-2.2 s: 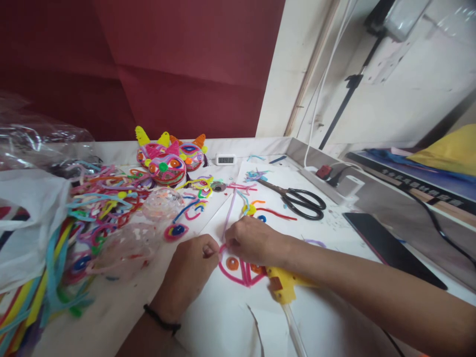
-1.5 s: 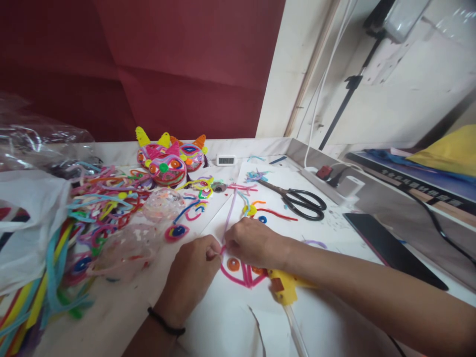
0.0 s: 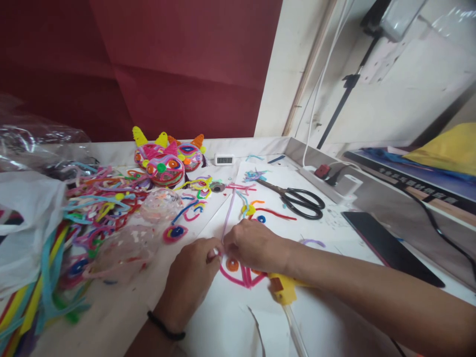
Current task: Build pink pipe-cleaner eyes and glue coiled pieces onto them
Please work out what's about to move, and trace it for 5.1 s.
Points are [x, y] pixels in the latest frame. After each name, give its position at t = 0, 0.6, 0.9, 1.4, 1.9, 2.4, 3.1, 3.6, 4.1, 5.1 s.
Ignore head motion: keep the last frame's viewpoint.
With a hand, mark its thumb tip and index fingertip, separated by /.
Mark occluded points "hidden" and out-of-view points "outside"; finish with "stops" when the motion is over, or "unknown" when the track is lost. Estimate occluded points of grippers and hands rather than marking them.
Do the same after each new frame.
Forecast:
yellow hot glue gun: [283, 286] [283, 286] [283, 286] [283, 286] [279, 283] [276, 286] [278, 283] [274, 269] [281, 273] [312, 268]
left hand: [211, 260]/[222, 257] [213, 258]/[225, 252] [214, 257]/[227, 250] [214, 258]/[229, 249] [215, 257]/[228, 250] [214, 257]/[228, 250] [216, 256]/[234, 250] stops
right hand: [234, 252]/[229, 257] [238, 249]/[232, 256] [248, 247]/[247, 255] [252, 248]/[254, 256] [268, 268]/[265, 272] [247, 261]/[250, 264] [268, 266]/[260, 262] [283, 330]/[281, 261] [296, 328]/[292, 265] [355, 273]/[305, 260]

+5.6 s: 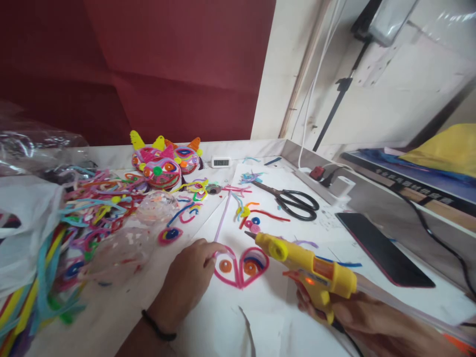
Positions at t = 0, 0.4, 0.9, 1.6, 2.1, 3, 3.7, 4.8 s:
yellow hot glue gun: [306, 266] [298, 260] [286, 255] [276, 271] [267, 277] [264, 287] [264, 287] [268, 291]
right hand: [330, 299]/[298, 284] [303, 291]/[301, 302] [295, 286]/[305, 302] [289, 301]/[273, 276] [282, 305]/[266, 277] [277, 309]/[268, 301] [278, 311]/[265, 293] [283, 317]/[276, 308]

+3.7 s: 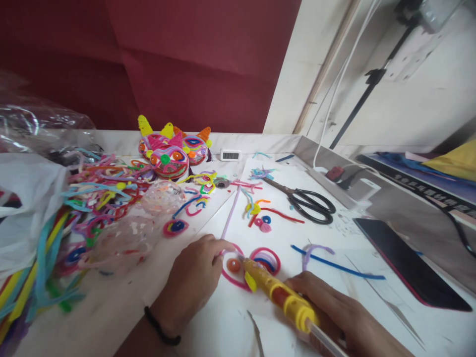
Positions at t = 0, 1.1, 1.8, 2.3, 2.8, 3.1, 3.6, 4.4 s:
yellow hot glue gun: [277, 293] [282, 298] hidden hidden [325, 310] [343, 308] [408, 264] [337, 249]
right hand: [294, 322]/[278, 300] [299, 329]/[289, 317] unknown

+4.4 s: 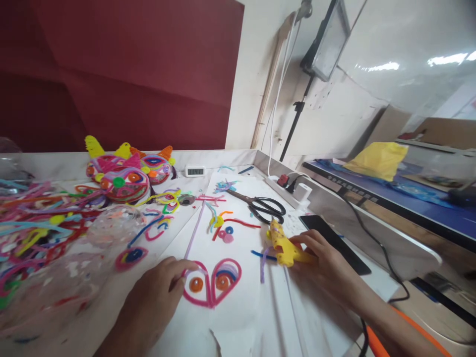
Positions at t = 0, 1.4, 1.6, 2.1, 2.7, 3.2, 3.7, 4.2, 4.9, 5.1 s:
right hand: [295, 259]/[289, 245] [226, 274]/[216, 287] [226, 274]/[217, 289] [225, 275]/[212, 287] [225, 274]/[214, 287] [223, 275]/[211, 287] [223, 276]/[210, 287] [218, 278]/[210, 282] [220, 274]/[211, 282] [219, 273]/[210, 281]

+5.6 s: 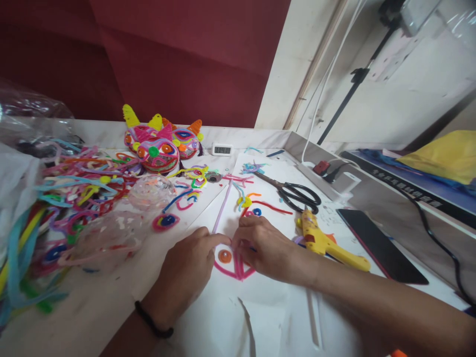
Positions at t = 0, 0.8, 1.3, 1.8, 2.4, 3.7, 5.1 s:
right hand: [247, 249]/[235, 254] [250, 250]/[238, 260] [250, 249]/[242, 261] [246, 254]/[246, 261] [244, 251]/[243, 253] [243, 251]/[243, 252] [239, 249]/[245, 256]

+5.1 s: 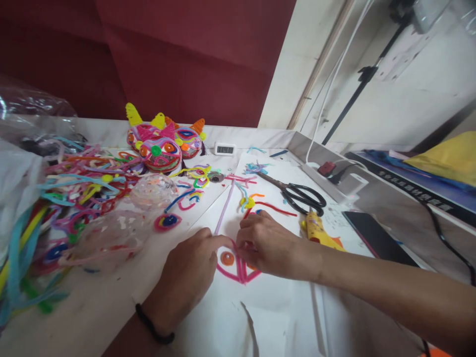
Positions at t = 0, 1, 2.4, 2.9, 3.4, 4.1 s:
left hand: [212, 251]/[231, 250] [212, 251]/[231, 250] [211, 252]/[217, 263] [212, 252]/[227, 254] [211, 252]/[231, 249] [211, 250]/[231, 246]
right hand: [243, 250]/[248, 258] [244, 252]/[242, 257] [232, 253]/[240, 256] [235, 253]/[238, 258] [242, 249]/[239, 257] [243, 256]/[245, 261]

